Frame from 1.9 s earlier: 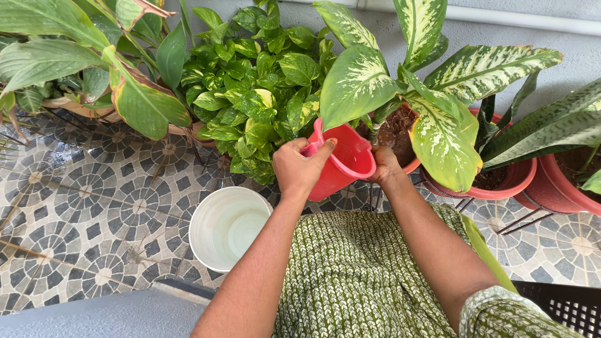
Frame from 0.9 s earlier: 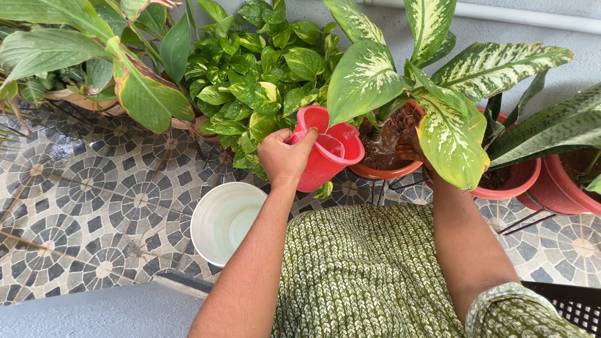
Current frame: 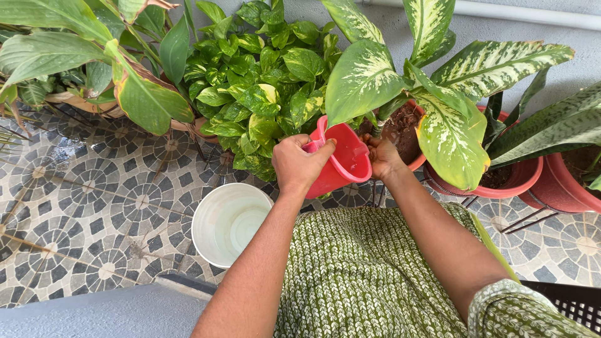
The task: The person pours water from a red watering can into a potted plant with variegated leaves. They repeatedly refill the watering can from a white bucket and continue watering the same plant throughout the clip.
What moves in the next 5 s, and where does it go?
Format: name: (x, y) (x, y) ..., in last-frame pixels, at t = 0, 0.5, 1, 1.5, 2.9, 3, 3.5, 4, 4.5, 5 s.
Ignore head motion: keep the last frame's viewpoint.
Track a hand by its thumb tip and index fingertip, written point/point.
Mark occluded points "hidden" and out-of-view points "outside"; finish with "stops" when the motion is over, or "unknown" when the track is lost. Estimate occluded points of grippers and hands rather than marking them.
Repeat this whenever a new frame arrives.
red plastic watering mug: (339, 158) (345, 161) (337, 151) (328, 148) (347, 159) (347, 159) (337, 148) (332, 149) (333, 151) (340, 155)
left hand: (333, 142)/(315, 154) (347, 146)/(328, 150) (320, 132)/(304, 153) (313, 129)/(297, 151) (348, 144)/(326, 156) (349, 145)/(326, 156) (316, 130)/(303, 152) (316, 132)/(300, 152) (319, 133)/(301, 155) (332, 138)/(312, 156)
right hand: (366, 134)/(365, 134) (366, 144)/(355, 142) (382, 132)/(373, 128) (382, 125)/(370, 127) (367, 140)/(366, 139) (367, 141)/(360, 140) (376, 127)/(367, 124) (386, 129)/(375, 129) (390, 125)/(380, 123) (375, 135)/(372, 136)

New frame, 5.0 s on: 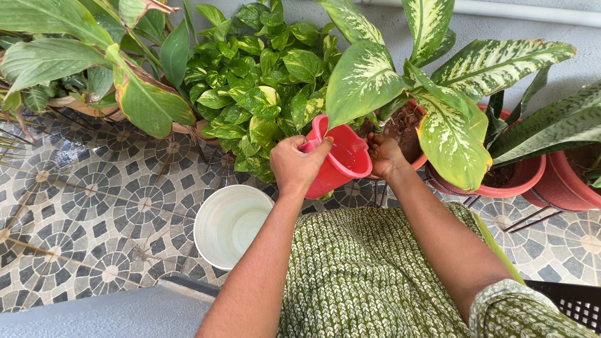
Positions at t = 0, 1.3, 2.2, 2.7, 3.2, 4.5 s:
left hand: (330, 140)/(310, 158) (316, 133)/(303, 155) (319, 137)/(301, 157) (339, 143)/(320, 155) (348, 147)/(325, 158) (319, 134)/(302, 156)
right hand: (374, 135)/(371, 137) (379, 132)/(371, 129) (391, 126)/(381, 123) (374, 135)/(373, 136) (366, 144)/(355, 144) (385, 130)/(371, 132)

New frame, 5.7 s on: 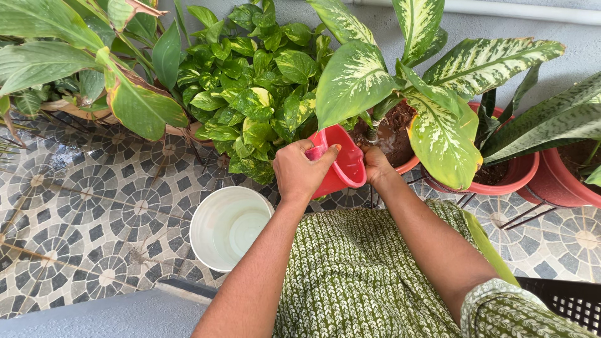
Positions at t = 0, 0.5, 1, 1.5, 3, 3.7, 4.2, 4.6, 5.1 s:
red plastic watering mug: (336, 161) (323, 147) (317, 147) (318, 150) (335, 160) (295, 136) (297, 140) (303, 147) (324, 154)
left hand: (338, 148)/(316, 156) (300, 132)/(288, 155) (297, 130)/(286, 153) (300, 133)/(286, 156) (320, 141)/(305, 158) (266, 121)/(260, 147) (270, 123)/(263, 149) (282, 128)/(271, 151) (311, 136)/(295, 155)
right hand: (357, 146)/(342, 144) (377, 127)/(373, 127) (384, 127)/(372, 128) (383, 124)/(377, 123) (360, 142)/(347, 139) (387, 127)/(374, 129) (399, 126)/(385, 136) (400, 129)/(392, 134) (371, 132)/(366, 131)

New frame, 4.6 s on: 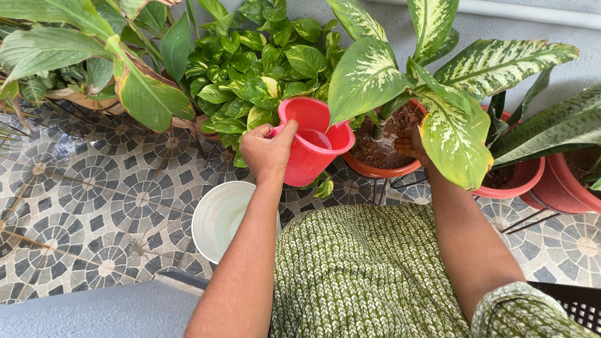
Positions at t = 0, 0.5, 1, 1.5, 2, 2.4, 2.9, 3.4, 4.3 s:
red plastic watering mug: (312, 142) (332, 149) (348, 156) (347, 157) (336, 150) (319, 137) (313, 136) (315, 139) (345, 157)
left hand: (291, 122)/(279, 145) (320, 131)/(303, 149) (349, 143)/(326, 151) (351, 145)/(326, 152) (317, 129)/(304, 149) (294, 120)/(282, 145) (288, 119)/(277, 144) (292, 121)/(281, 145) (341, 141)/(323, 150)
right hand: (408, 129)/(399, 134) (378, 130)/(373, 130) (368, 140)/(355, 138) (367, 142)/(354, 141) (378, 138)/(374, 136) (394, 122)/(381, 120) (391, 120)/(375, 120) (398, 118)/(382, 118) (369, 138)/(363, 138)

